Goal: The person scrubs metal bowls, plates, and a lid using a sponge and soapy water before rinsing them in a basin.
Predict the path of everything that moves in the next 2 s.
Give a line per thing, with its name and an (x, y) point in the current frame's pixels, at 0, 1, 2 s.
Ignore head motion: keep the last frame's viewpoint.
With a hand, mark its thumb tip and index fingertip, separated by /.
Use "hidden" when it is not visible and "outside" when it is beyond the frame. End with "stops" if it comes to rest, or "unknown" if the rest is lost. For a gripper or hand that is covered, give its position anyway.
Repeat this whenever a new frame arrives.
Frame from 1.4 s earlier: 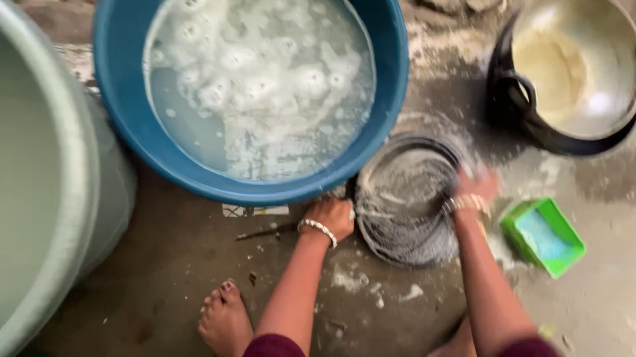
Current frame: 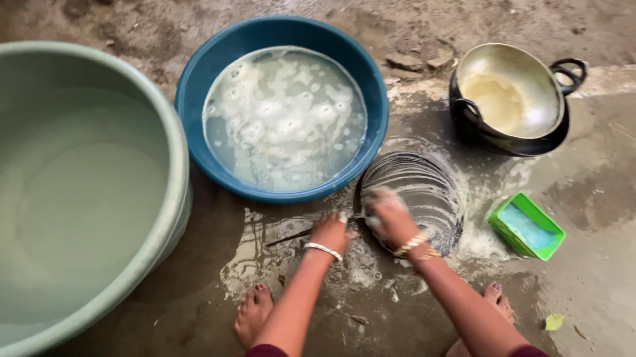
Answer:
flat black pan with thin handle: (412, 203) (459, 191) (304, 133)
small soapy green sponge: (373, 216) (548, 190) (396, 129)
left hand: (354, 232)/(342, 215) (377, 197)/(372, 198) (272, 157)/(274, 163)
right hand: (373, 218)/(371, 205) (531, 184)/(510, 180) (381, 139)/(379, 134)

